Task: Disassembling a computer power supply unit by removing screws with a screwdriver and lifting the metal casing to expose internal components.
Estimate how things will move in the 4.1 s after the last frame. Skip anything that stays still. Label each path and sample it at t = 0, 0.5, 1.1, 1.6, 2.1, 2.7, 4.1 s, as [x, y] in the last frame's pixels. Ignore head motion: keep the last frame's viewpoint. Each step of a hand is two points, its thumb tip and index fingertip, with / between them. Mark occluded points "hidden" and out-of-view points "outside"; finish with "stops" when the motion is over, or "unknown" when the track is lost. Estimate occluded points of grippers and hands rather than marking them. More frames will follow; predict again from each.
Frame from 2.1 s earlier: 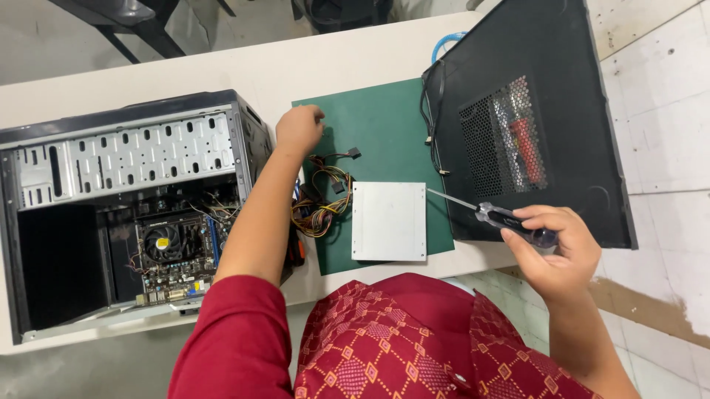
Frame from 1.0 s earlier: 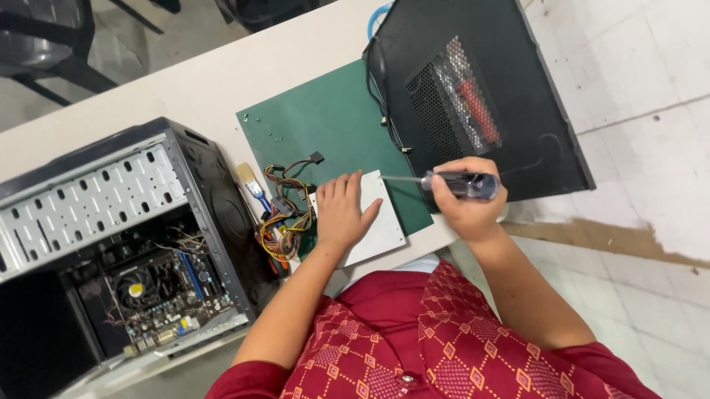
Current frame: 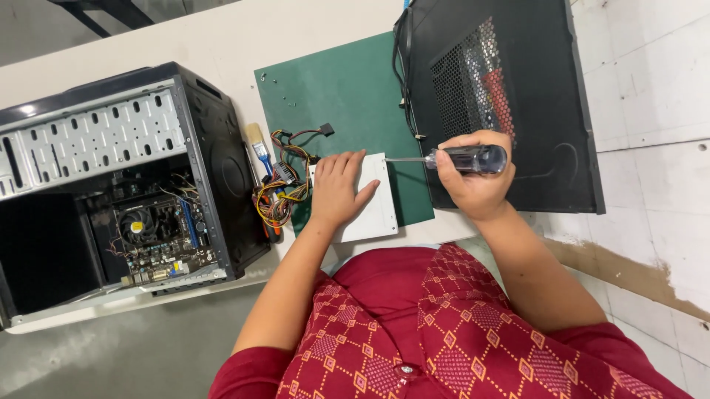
screwdriver with clear dark handle: [444, 161] [444, 160] [429, 184] [434, 208] [432, 174] [424, 160] [412, 170]
left hand: [378, 183]/[363, 153] [378, 183]/[363, 153] [402, 180]/[405, 181] [405, 200]/[413, 173] [347, 239]/[319, 214] [340, 226]/[323, 232] [340, 201]/[330, 210]
right hand: [437, 145]/[462, 146] [438, 148]/[463, 148] [406, 194]/[409, 191] [442, 228]/[439, 213] [439, 196]/[439, 178] [426, 161]/[432, 158] [422, 191]/[421, 188]

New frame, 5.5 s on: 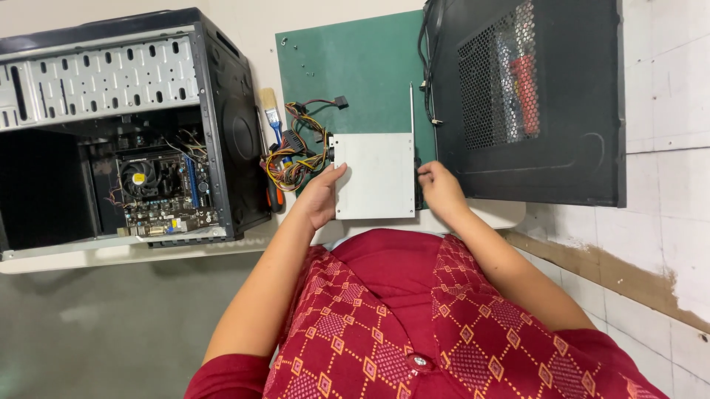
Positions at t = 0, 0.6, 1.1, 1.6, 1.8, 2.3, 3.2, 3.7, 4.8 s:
screwdriver with clear dark handle: [417, 161] [426, 156] [487, 147] [489, 148] [491, 145] [470, 132] [450, 132] [459, 122] [462, 119]
left hand: [344, 167]/[346, 165] [346, 162]/[349, 161] [341, 169]/[337, 165] [340, 169]/[334, 167] [341, 168]/[335, 165] [349, 171]/[351, 160] [349, 163]/[358, 154] [349, 162]/[355, 147] [357, 180]/[361, 164]
right hand: [422, 176]/[420, 172] [437, 177]/[439, 154] [527, 146]/[536, 138] [534, 143]/[543, 138] [531, 138]/[542, 135] [492, 116]/[508, 101] [490, 150]/[473, 101] [480, 106]/[491, 91] [486, 97]/[510, 76]

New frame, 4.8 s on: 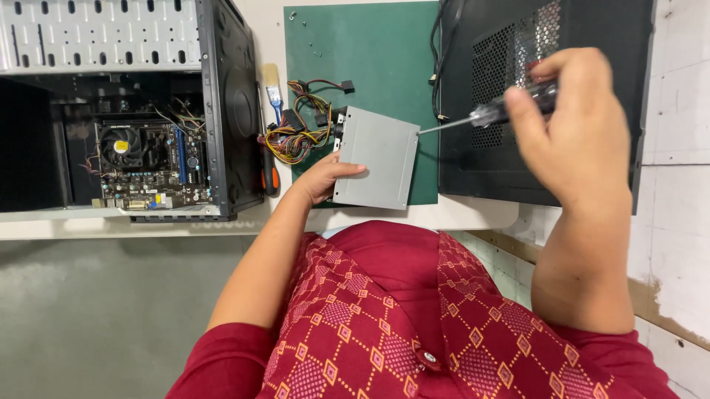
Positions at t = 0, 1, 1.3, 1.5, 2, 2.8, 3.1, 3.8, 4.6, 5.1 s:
screwdriver with clear dark handle: [489, 113] [491, 120] [496, 126] [496, 124] [493, 132] [507, 123] [515, 126] [575, 126] [561, 133] [549, 143]
grey metal power supply cover: [376, 158] [378, 156] [377, 157] [373, 157] [376, 158] [379, 159] [377, 160] [348, 147] [283, 132] [265, 161]
small silver screw: hidden hidden hidden hidden hidden hidden hidden [412, 102] [353, 2] [343, 19]
left hand: [363, 169]/[365, 154] [375, 144]/[370, 140] [369, 140]/[368, 140] [364, 139]/[363, 143] [371, 142]/[367, 142] [375, 144]/[364, 145] [373, 146]/[360, 145] [336, 131]/[332, 118] [259, 133]/[270, 143] [285, 158]/[275, 168]
right hand: [518, 93]/[544, 74] [518, 130]/[535, 111] [523, 116]/[553, 96] [517, 127]/[565, 94] [544, 151]/[529, 127] [541, 133]/[574, 97] [541, 118]/[584, 94] [638, 142]/outside [651, 165]/[652, 163] [623, 160]/[611, 160]

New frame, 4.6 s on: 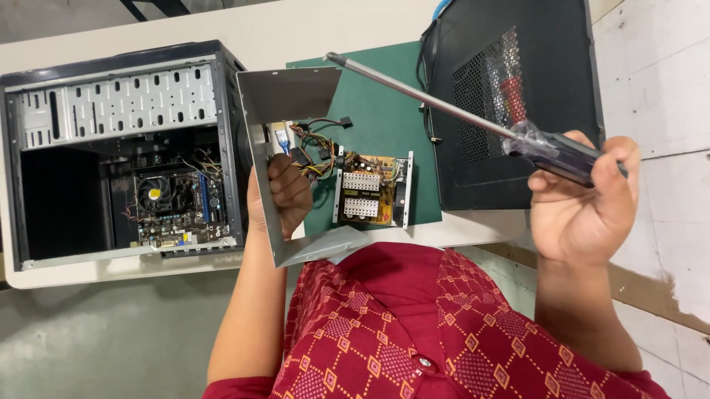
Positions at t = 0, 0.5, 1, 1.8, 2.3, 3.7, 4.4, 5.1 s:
screwdriver with clear dark handle: [521, 141] [514, 150] [428, 124] [380, 117] [393, 120] [502, 106] [481, 124] [434, 156]
grey metal power supply cover: [283, 166] [266, 191] [215, 198] [233, 205] [296, 197] [363, 88] [384, 90] [386, 90]
small silver screw: [327, 57] [323, 70] [321, 61] [327, 95] [336, 85] outside [386, 28] hidden
left hand: [262, 169]/[272, 176] [282, 187]/[275, 196] [241, 195]/[237, 206] [238, 203]/[237, 222] [273, 181]/[277, 186] [381, 99]/[382, 98] [396, 101]/[398, 106] [338, 68]/[346, 90]
right hand: [603, 159]/[607, 158] [582, 158]/[573, 160] [471, 132]/[482, 141] [390, 125]/[411, 124] [405, 131]/[425, 134] [527, 144]/[562, 160] [508, 160]/[535, 166] [462, 185]/[486, 191]

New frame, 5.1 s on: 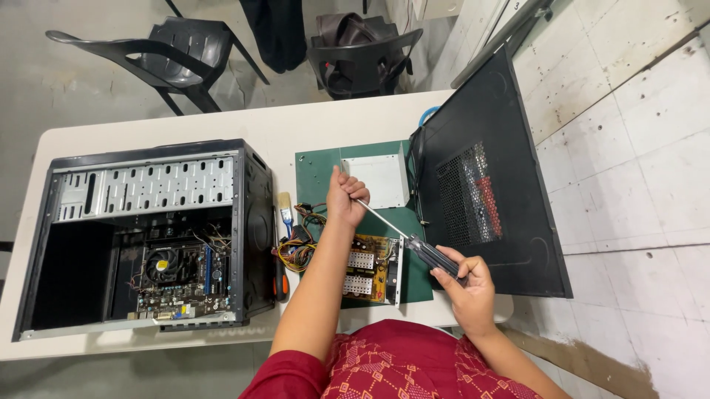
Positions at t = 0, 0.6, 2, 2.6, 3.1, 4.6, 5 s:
screwdriver with clear dark handle: [415, 245] [408, 250] [392, 284] [406, 301] [409, 304] [398, 294] [388, 289]
left hand: [335, 165]/[341, 183] [317, 183]/[322, 190] [349, 165]/[354, 164] [372, 191]/[375, 190] [378, 188]/[380, 187] [321, 218]/[314, 221] [292, 234]/[296, 239]
right hand: [440, 272]/[462, 279] [434, 278]/[457, 284] [411, 318]/[430, 327] [424, 338]/[441, 351] [424, 339]/[442, 353] [416, 326]/[437, 335] [406, 316]/[427, 323]

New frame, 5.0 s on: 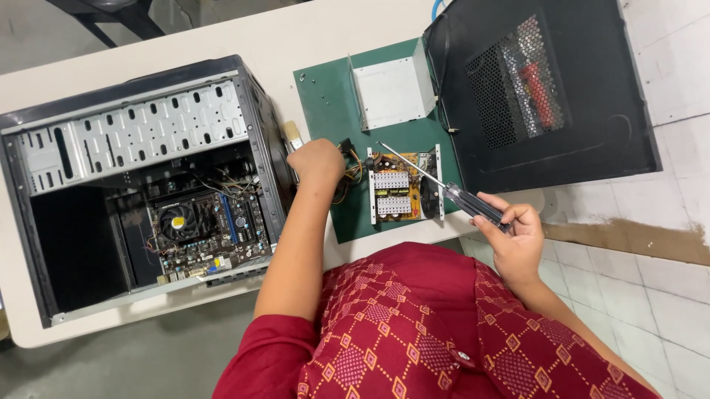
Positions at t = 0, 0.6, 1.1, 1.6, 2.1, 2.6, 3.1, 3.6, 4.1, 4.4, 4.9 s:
screwdriver with clear dark handle: [454, 194] [441, 190] [373, 163] [369, 171] [365, 179] [360, 189] [349, 224] [319, 290] [322, 280] [367, 207] [491, 210]
bundle of coloured power cables: [338, 172] [321, 178] [330, 175] stops
left hand: [325, 159]/[326, 165] [356, 160]/[344, 161] [386, 169]/[389, 180] [320, 183]/[286, 157] [309, 185]/[290, 162] [360, 221]/[352, 181] [346, 255]/[340, 222] [320, 323]/[314, 295] [321, 313]/[314, 277] [373, 239]/[357, 200] [431, 199]/[419, 189]
right hand: [479, 217]/[505, 220] [468, 213]/[492, 214] [407, 233]/[407, 211] [427, 235]/[425, 227] [434, 235]/[432, 224] [443, 139]/[438, 133] [380, 128]/[380, 137] [376, 114]/[385, 119] [391, 143]/[392, 145] [386, 207]/[370, 163] [477, 219]/[503, 167]

